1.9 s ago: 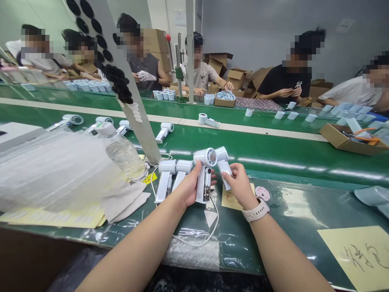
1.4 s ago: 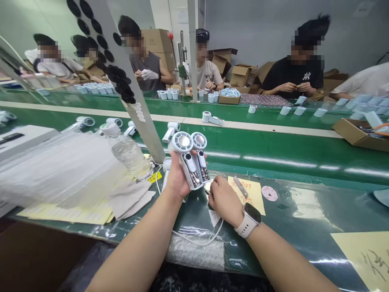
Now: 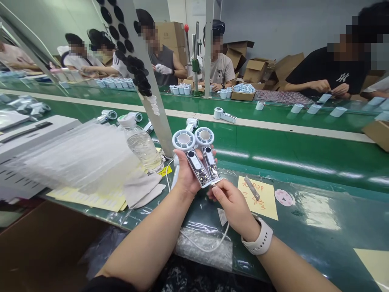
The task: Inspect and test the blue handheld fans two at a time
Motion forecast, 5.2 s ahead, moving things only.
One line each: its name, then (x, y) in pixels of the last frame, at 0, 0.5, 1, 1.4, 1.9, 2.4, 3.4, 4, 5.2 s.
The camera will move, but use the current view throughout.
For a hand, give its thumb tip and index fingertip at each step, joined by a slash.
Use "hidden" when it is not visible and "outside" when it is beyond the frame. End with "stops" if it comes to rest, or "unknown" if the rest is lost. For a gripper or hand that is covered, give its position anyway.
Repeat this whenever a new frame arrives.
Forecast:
light blue handheld fan: (191, 157) (195, 159) (219, 162) (212, 155) (217, 156) (215, 158) (218, 160) (220, 165) (227, 169)
light blue handheld fan: (208, 152) (212, 153) (245, 161) (246, 163) (245, 164) (244, 165) (244, 167) (245, 170) (252, 166)
white charging cable: (227, 230) (227, 227) (230, 217) stops
left hand: (177, 146)/(201, 161) (182, 151)/(206, 163) (216, 162)/(223, 159) (223, 170)/(220, 155) (225, 171)/(224, 155) (223, 168)/(220, 157) (226, 170)/(222, 162) (220, 161)/(219, 161) (228, 167)/(230, 163)
right hand: (212, 187)/(215, 197) (217, 181)/(218, 195) (234, 177)/(236, 165) (239, 173)/(239, 166) (238, 174)/(240, 166) (239, 173)/(239, 167) (240, 171)/(238, 167) (255, 161)/(239, 165) (258, 160)/(253, 155)

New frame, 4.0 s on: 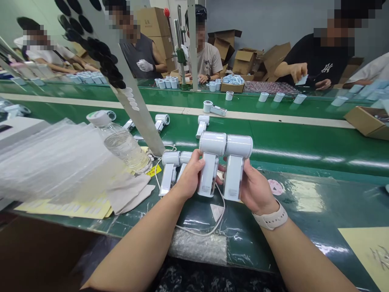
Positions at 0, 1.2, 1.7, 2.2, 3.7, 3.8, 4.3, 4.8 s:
light blue handheld fan: (210, 161) (218, 164) (221, 159) (173, 173) hidden hidden hidden hidden
light blue handheld fan: (236, 164) (243, 160) (247, 164) (317, 216) hidden hidden hidden hidden
light blue handheld fan: (185, 161) (185, 161) (185, 161) hidden (205, 165) (206, 167) (195, 155) (190, 154)
light blue handheld fan: (202, 125) (202, 125) (202, 125) (202, 125) (202, 125) (202, 125) (223, 129) (207, 153)
left hand: (208, 157)/(209, 157) (218, 162)/(221, 158) (220, 173)/(213, 162) (199, 179)/(206, 169) (213, 179)/(205, 158) (210, 181)/(202, 167) (200, 147)/(200, 153) (180, 140)/(196, 152)
right hand: (245, 155)/(229, 160) (248, 153)/(243, 148) (235, 171)/(241, 157) (266, 191)/(268, 168) unknown

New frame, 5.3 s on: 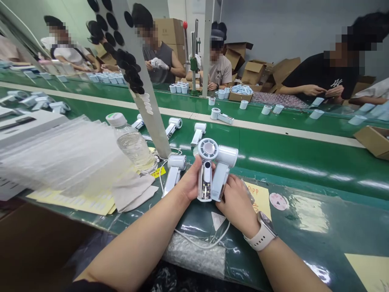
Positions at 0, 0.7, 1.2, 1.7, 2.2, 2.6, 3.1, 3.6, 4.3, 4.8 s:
light blue handheld fan: (206, 167) (193, 160) (195, 162) (187, 161) (192, 162) (217, 172) (209, 158) (211, 161) (208, 161) (216, 166)
light blue handheld fan: (222, 170) (199, 160) (195, 159) (199, 158) (202, 157) (237, 162) (254, 165) (252, 168) (247, 172) (312, 176)
white charging cable: (228, 227) (225, 231) (220, 239) (221, 232) (224, 230) (225, 220) stops
left hand: (199, 155)/(213, 169) (175, 150)/(199, 160) (175, 155)/(202, 167) (167, 148)/(196, 164) (173, 152)/(200, 161) (216, 177)/(223, 171) (220, 174)/(215, 161) (221, 175)/(218, 160) (216, 169)/(214, 160) (224, 175)/(222, 167)
right hand: (220, 194)/(214, 184) (204, 200)/(206, 205) (204, 194)/(209, 208) (209, 189)/(211, 202) (212, 186)/(212, 200) (227, 179)/(224, 167) (233, 177)/(232, 169) (229, 178)/(229, 170) (231, 177)/(228, 175) (236, 172)/(234, 170)

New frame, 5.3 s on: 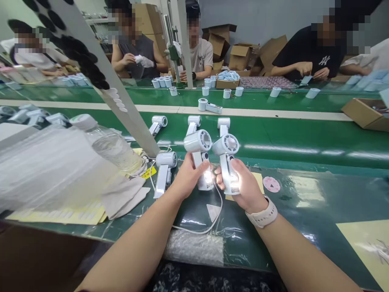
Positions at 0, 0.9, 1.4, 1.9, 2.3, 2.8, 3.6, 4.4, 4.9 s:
light blue handheld fan: (201, 157) (198, 163) (209, 162) (212, 164) (207, 176) (158, 178) (201, 171) (198, 168) (228, 155)
light blue handheld fan: (228, 161) (237, 168) (240, 163) (239, 165) (242, 174) (233, 177) (223, 179) (213, 174) (246, 153)
left hand: (208, 160)/(201, 156) (202, 160)/(208, 164) (208, 164)/(211, 155) (209, 165)/(207, 162) (213, 178)/(213, 164) (177, 174)/(186, 168) (197, 165)/(210, 159) (181, 151)/(209, 153) (213, 160)/(211, 149)
right hand: (229, 158)/(225, 164) (240, 158)/(232, 164) (249, 154)/(238, 153) (241, 157)/(233, 153) (224, 182)/(231, 155) unknown

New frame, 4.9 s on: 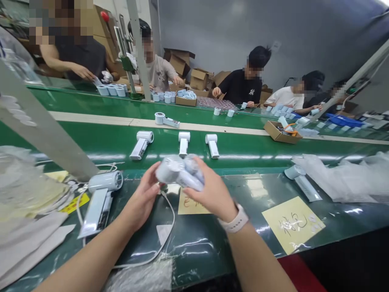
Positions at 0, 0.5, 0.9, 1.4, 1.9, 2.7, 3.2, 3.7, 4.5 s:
light blue handheld fan: (178, 173) (284, 173) hidden hidden hidden hidden hidden hidden hidden
light blue handheld fan: (194, 169) (294, 174) hidden hidden hidden hidden hidden hidden hidden
light blue handheld fan: (212, 145) (212, 145) (209, 144) (140, 152) (72, 204) (70, 194) (60, 197) (52, 199) (64, 192)
light blue handheld fan: (184, 143) (184, 143) (184, 143) (177, 143) (142, 183) (120, 179) (113, 180) (104, 181) (113, 177)
white charging cable: (173, 225) (173, 225) (173, 225) (173, 225) (173, 225) (159, 251) (157, 259) (159, 247) (171, 234)
left hand: (159, 180)/(162, 167) (160, 178)/(160, 173) (155, 180)/(155, 175) (155, 176)/(159, 175) (133, 168)/(152, 176) (84, 176)/(131, 180) (75, 177)/(126, 183) (68, 182)/(124, 183) (82, 172)/(126, 179)
right hand: (184, 190)/(191, 158) (273, 177)/(274, 168) (204, 150)/(207, 150) (175, 161)/(180, 164) (160, 191)/(162, 194) (134, 214)/(146, 221) (133, 214)/(140, 225) (141, 205)/(150, 219) (163, 190)/(163, 193)

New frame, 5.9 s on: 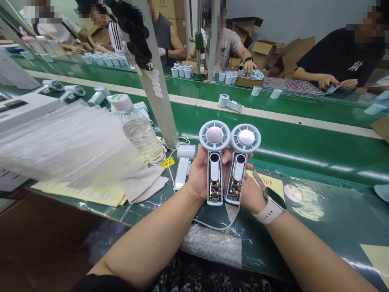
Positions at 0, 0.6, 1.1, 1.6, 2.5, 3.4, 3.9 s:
light blue handheld fan: (214, 160) (237, 170) (233, 155) (226, 152) (231, 151) (229, 151) (227, 152)
light blue handheld fan: (240, 161) (256, 166) (271, 162) (264, 162) (264, 158) (262, 159) (262, 161)
left hand: (204, 141)/(224, 163) (239, 173)/(250, 173) (236, 157)/(236, 155) (220, 136)/(232, 154) (237, 157)/(234, 149) (239, 168)/(234, 151) (237, 162)/(233, 152)
right hand: (220, 177)/(223, 178) (251, 181)/(244, 157) (258, 177)/(257, 165) (261, 160)/(253, 164) (256, 170)/(256, 162) (253, 174)/(251, 162) (254, 169)/(251, 162)

